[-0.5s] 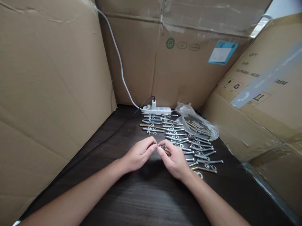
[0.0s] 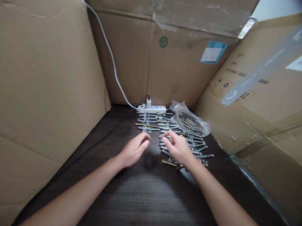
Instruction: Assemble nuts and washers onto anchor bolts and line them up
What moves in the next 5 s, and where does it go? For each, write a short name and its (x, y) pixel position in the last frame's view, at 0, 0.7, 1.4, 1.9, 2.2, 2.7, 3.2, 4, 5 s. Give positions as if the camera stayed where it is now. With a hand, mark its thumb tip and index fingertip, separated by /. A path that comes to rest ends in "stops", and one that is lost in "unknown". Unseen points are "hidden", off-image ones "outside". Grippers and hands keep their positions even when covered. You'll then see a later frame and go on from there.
brass anchor bolt with nut: (168, 139) (190, 122) hidden hidden hidden hidden hidden hidden hidden
silver anchor bolt: (149, 128) (149, 128) (149, 128) (149, 128) (147, 130) (150, 132) (148, 136) (145, 134) (148, 137)
left hand: (150, 142)/(152, 142) (142, 136)/(140, 142) (140, 136)/(140, 140) (135, 133)/(137, 131) (136, 133)/(139, 129) (153, 149)/(150, 127) (148, 144)/(148, 129) (147, 142)/(146, 127) (148, 145)/(151, 128)
right hand: (164, 139)/(164, 141) (190, 123)/(189, 122) (178, 123)/(176, 123) (158, 131)/(156, 131) (154, 131)/(154, 131) (152, 140)/(152, 143) (154, 139)/(149, 139) (153, 131)/(152, 132) (148, 125)/(149, 128)

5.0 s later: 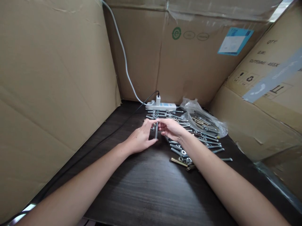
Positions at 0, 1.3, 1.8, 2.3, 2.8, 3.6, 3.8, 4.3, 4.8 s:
silver anchor bolt: (156, 131) (151, 125) (152, 128) (152, 129) (153, 129) (157, 133) (157, 133) (156, 130) (156, 130)
thin silver spring washer: (155, 128) (155, 128) (155, 128) (155, 128) (164, 139) (158, 122) (157, 120) stops
left hand: (156, 140)/(160, 123) (151, 133)/(151, 117) (153, 136)/(153, 119) (153, 137)/(153, 120) (154, 138)/(154, 121) (158, 142)/(160, 123) (159, 142)/(161, 123) (159, 139)/(159, 120) (157, 140)/(158, 120)
right hand: (157, 119)/(157, 123) (160, 124)/(158, 125) (158, 130)/(156, 130) (168, 131)/(166, 133) (169, 140)/(167, 140) (160, 124)/(159, 126) (158, 120)/(155, 122) (158, 120)/(155, 126) (159, 122)/(154, 125)

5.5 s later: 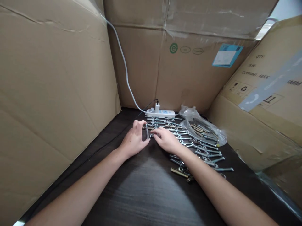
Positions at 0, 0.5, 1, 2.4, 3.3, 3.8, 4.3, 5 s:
silver anchor bolt: (147, 132) (151, 137) (155, 139) (153, 139) (154, 140) stops
silver hex nut: (151, 136) (155, 138) (157, 126) (154, 127) (153, 128) (152, 132) stops
left hand: (147, 139)/(147, 125) (151, 144)/(151, 129) (156, 149)/(157, 131) (155, 147)/(154, 129) (155, 148)/(154, 128) (153, 150)/(156, 132) stops
right hand: (155, 135)/(150, 134) (156, 140)/(154, 138) (158, 125)/(156, 127) (155, 125)/(156, 127) (152, 128)/(153, 130) (151, 132)/(151, 131) (150, 134)/(151, 134) (152, 132)/(151, 132)

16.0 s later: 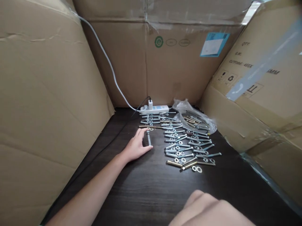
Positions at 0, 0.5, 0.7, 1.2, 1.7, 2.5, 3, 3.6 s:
silver anchor bolt: (149, 139) (149, 139) (149, 139) (151, 139) (160, 149) stops
silver hex nut: (148, 133) (149, 133) (148, 133) (150, 134) (161, 144) stops
left hand: (152, 147)/(151, 131) (152, 147)/(151, 131) (152, 147)/(151, 131) (153, 147)/(153, 129) (160, 156)/(166, 138) stops

